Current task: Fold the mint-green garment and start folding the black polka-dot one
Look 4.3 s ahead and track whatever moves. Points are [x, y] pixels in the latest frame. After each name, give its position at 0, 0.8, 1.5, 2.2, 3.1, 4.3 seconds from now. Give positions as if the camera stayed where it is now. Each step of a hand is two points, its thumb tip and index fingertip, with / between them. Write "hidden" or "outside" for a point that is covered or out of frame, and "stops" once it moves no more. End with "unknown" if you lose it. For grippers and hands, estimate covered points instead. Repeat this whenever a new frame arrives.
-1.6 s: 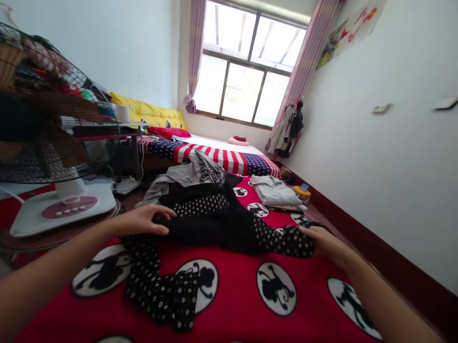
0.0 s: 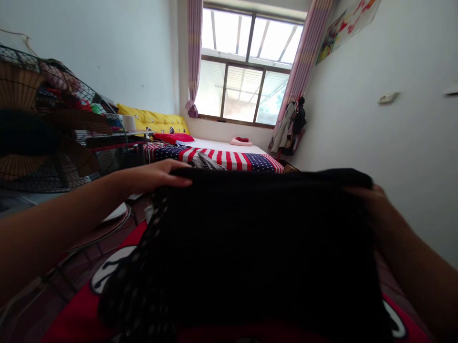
black garment with polka-dot sleeves: [261, 248] [242, 229] [244, 230] [249, 233] [251, 254] [244, 252]
left hand: [182, 190]/[180, 183] [194, 259]/[207, 237] [207, 215]/[214, 208] [211, 238]/[217, 235] [186, 258]/[196, 259] [224, 200]/[224, 192]
right hand: [316, 175]/[316, 168] [288, 257]/[287, 249] [293, 260]/[290, 251] [296, 251]/[294, 237] [306, 257]/[310, 263] [268, 212]/[268, 206]

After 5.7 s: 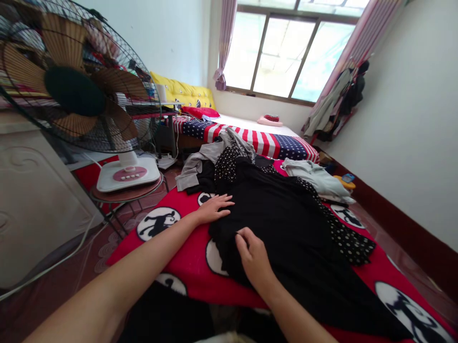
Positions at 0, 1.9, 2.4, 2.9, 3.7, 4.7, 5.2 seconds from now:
black garment with polka-dot sleeves: [290, 238] [276, 249] [251, 198] [268, 194] [252, 201] [244, 195] [251, 193]
left hand: [230, 212]/[236, 204] [232, 257]/[235, 225] unknown
right hand: [237, 236]/[235, 243] [272, 210]/[277, 201] outside outside [366, 298]/[359, 295] [327, 219]/[324, 218] [318, 220]/[320, 226]

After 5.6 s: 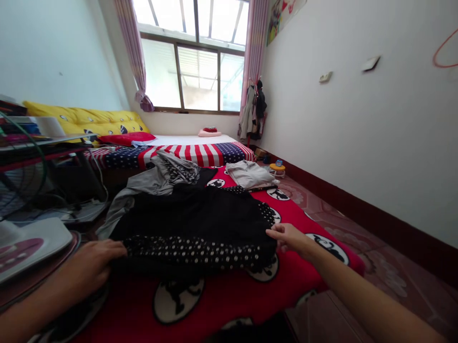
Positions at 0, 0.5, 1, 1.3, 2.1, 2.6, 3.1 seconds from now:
black garment with polka-dot sleeves: [195, 229] [198, 235] [209, 237] [208, 242] [201, 240] [196, 238] [186, 234]
left hand: [102, 262]/[124, 253] [185, 263]/[192, 241] [186, 244]/[190, 239] [160, 220]/[165, 205] [152, 197]/[154, 197] [173, 206]/[170, 197] [157, 231]/[164, 223]
right hand: [267, 229]/[271, 232] [254, 229]/[263, 211] [279, 218]/[272, 209] [271, 206]/[267, 203] [231, 191]/[234, 188] [216, 206]/[215, 200] [192, 226]/[188, 225]

